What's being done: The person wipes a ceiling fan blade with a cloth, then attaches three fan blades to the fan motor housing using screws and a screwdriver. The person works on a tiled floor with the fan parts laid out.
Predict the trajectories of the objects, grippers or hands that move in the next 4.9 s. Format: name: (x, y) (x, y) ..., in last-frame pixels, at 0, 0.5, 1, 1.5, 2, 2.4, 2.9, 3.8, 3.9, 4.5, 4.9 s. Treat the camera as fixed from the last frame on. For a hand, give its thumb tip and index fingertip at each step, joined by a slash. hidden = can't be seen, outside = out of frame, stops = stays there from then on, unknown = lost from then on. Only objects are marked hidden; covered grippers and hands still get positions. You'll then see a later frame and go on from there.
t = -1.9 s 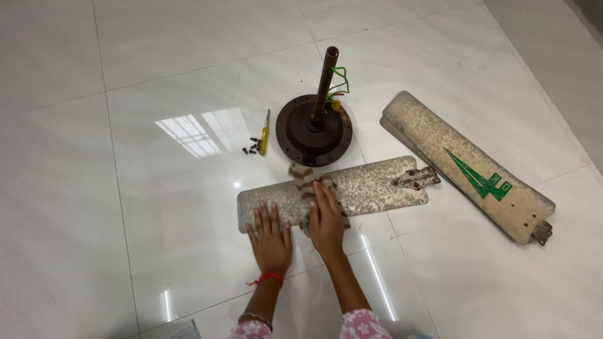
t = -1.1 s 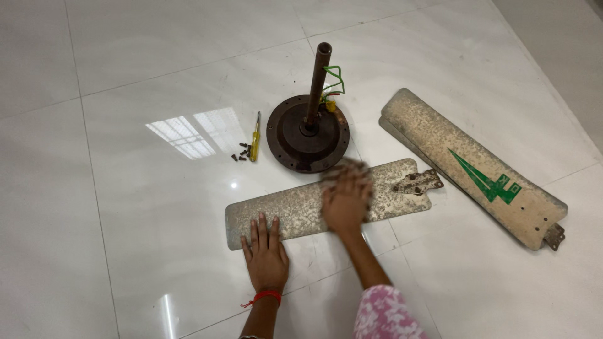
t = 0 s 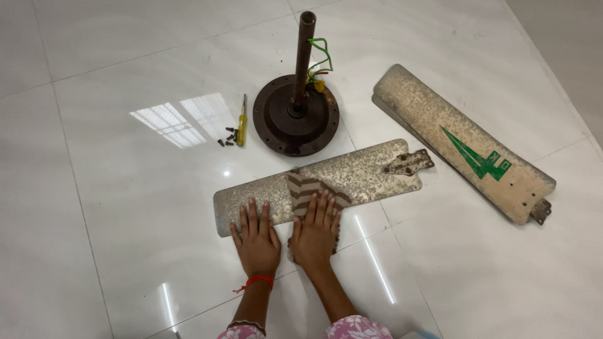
brown zigzag-striped cloth: (313, 198) (342, 189) (391, 152) (400, 143) (404, 181) (387, 188) (414, 183) (347, 168) (374, 144) (411, 180) (309, 201)
right hand: (305, 212)/(327, 194) (313, 198)/(342, 184) (363, 147)/(392, 143) (377, 140)/(406, 136) (382, 178)/(406, 167) (374, 194)/(401, 186) (393, 186)/(418, 178) (327, 175)/(348, 159) (357, 158)/(379, 149) (396, 182)/(422, 179) (301, 215)/(311, 193)

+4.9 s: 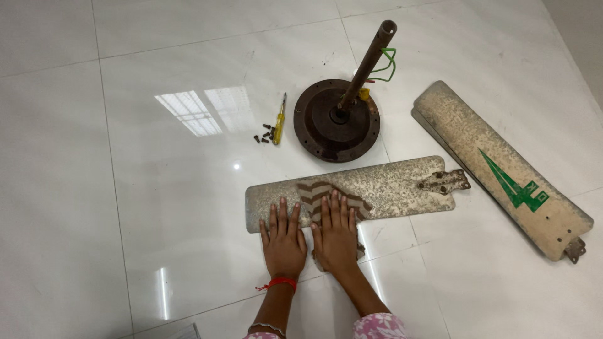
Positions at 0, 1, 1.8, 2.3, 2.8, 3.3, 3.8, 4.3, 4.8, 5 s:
brown zigzag-striped cloth: (334, 205) (419, 208) (315, 207) (310, 199) (374, 181) (371, 189) (349, 191) (314, 194) (294, 190) (281, 189)
left hand: (297, 229)/(297, 203) (299, 231)/(300, 206) (302, 227)/(293, 204) (317, 232)/(293, 205) (313, 231)/(293, 206) (317, 233)/(297, 206) (317, 236)/(290, 207) (321, 212)/(318, 191) (361, 236)/(335, 198) (361, 234)/(346, 196)
right hand: (324, 219)/(336, 198) (400, 199)/(429, 191) (317, 221)/(316, 207) (316, 213)/(318, 189) (363, 183)/(387, 170) (351, 188)/(351, 170) (325, 199)/(333, 179) (296, 213)/(302, 187) (302, 197)/(309, 173) (270, 210)/(273, 186)

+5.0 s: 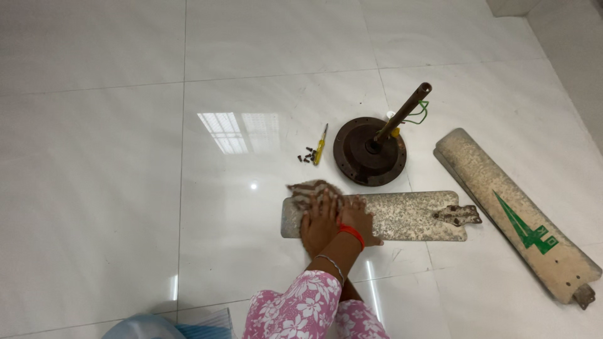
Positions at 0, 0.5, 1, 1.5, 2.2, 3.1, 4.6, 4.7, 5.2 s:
brown zigzag-striped cloth: (315, 198) (292, 231) (456, 232) (404, 197) (428, 192) (350, 210) (291, 222) (303, 220) (290, 225)
left hand: (383, 245)/(371, 211) (363, 230)/(371, 212) (359, 227)/(365, 206) (357, 231)/(363, 207) (357, 231)/(361, 207) (330, 243)/(299, 226) (341, 257)/(318, 234) (337, 257)/(315, 236) (348, 232)/(345, 209)
right hand: (303, 214)/(308, 194) (293, 248)/(289, 224) (448, 233)/(467, 225) (394, 201)/(407, 186) (417, 190)/(435, 182) (347, 218)/(351, 204) (287, 221)/(279, 219) (305, 221)/(295, 217) (294, 238)/(306, 212)

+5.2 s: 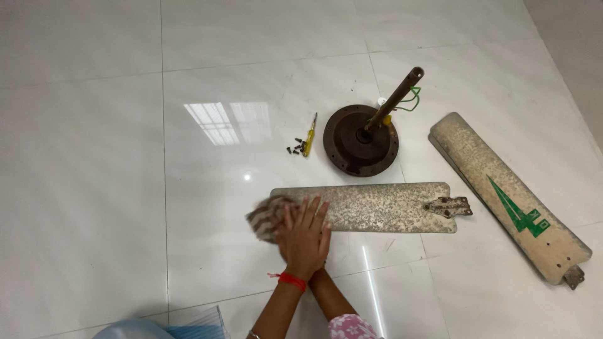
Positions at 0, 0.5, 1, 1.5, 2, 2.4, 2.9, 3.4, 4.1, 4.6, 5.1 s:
brown zigzag-striped cloth: (273, 218) (393, 217) (425, 222) (381, 277) stops
speckled fan blade with green logo: (367, 208) (360, 200) (361, 198) (361, 204) (368, 200) (375, 202) (485, 229) (587, 192) (561, 180) (551, 181) (549, 205)
left hand: (328, 224)/(325, 201) (307, 229)/(296, 206) (307, 228)/(296, 205) (343, 228)/(330, 194) (359, 217)/(341, 177) (361, 202)/(340, 180) (435, 231)/(460, 229) (537, 194)/(555, 192) (487, 171)/(521, 162) (491, 190)/(498, 164) (397, 242)/(391, 214)
right hand: (276, 232)/(288, 205) (391, 214)/(404, 200) (419, 223)/(440, 218) (374, 236)/(378, 202) (374, 226)/(374, 203) (377, 225)/(390, 187) (474, 240)/(461, 226) (555, 219)/(557, 208) (527, 192)/(522, 181) (502, 192)/(520, 178) (498, 204)/(502, 190)

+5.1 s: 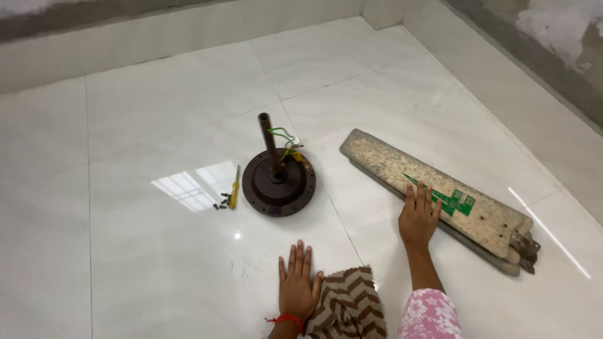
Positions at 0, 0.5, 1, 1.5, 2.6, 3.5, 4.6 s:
speckled fan blade with green logo: (437, 196) (421, 187) (421, 187) (421, 187) (421, 187) (423, 173) (334, 245)
left hand: (319, 272)/(306, 246) (306, 271)/(300, 248) (256, 289)/(241, 270) (256, 291)/(241, 270) (371, 239)/(367, 208) (409, 208)/(425, 186) (298, 247)/(316, 230)
right hand: (411, 203)/(411, 188) (322, 265)/(333, 247) (326, 261)/(337, 242) (327, 260)/(338, 242) (397, 230)/(418, 204) (451, 212)/(448, 200) (399, 268)/(385, 263)

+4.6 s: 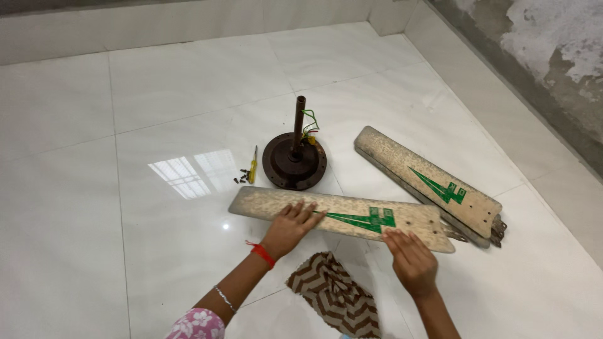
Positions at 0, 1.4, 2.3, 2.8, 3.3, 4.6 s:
speckled fan blade with green logo: (345, 217) (167, 231) (171, 263) stops
small dark screw: hidden hidden hidden (225, 190) (223, 189) (290, 220)
left hand: (307, 224)/(325, 209) (153, 216)/(142, 233) (237, 193)/(234, 188) (230, 193)/(224, 184) (230, 195)/(226, 187) (287, 232)/(288, 211)
right hand: (395, 240)/(384, 235) (261, 201)/(279, 194) (256, 225)/(267, 223) (230, 180)/(225, 175) (233, 184)/(234, 180) (293, 220)/(291, 216)

